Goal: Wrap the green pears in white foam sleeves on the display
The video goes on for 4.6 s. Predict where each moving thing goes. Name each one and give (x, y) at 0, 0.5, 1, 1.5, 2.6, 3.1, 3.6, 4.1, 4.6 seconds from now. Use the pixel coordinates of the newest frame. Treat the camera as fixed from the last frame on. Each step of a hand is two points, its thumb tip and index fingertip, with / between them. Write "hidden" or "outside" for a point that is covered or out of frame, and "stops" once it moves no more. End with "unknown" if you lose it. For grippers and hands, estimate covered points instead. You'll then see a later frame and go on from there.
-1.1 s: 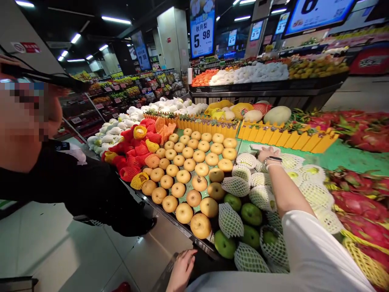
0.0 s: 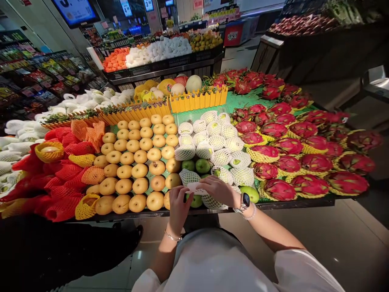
white foam net sleeve: (196, 188) (197, 194) (199, 210) (191, 212) (174, 205) (176, 203) (177, 204) (183, 203) (191, 198)
green pear: (205, 177) (205, 177) (205, 177) (205, 177) (205, 177) (205, 177) (206, 181) (208, 180) (209, 193)
left hand: (192, 193)/(190, 192) (183, 200)/(181, 202) (191, 213)/(193, 216) (195, 216)/(195, 215) (179, 210)/(179, 208) (180, 206)/(182, 195) (182, 207)/(182, 199) (187, 207)/(185, 200) (195, 197)/(194, 191)
right hand: (203, 188)/(195, 190) (211, 190)/(210, 190) (204, 219)/(199, 203) (195, 224)/(189, 206) (190, 215)/(183, 212) (209, 183)/(206, 177) (209, 179)/(207, 183) (216, 175)/(212, 178) (216, 179)/(216, 181)

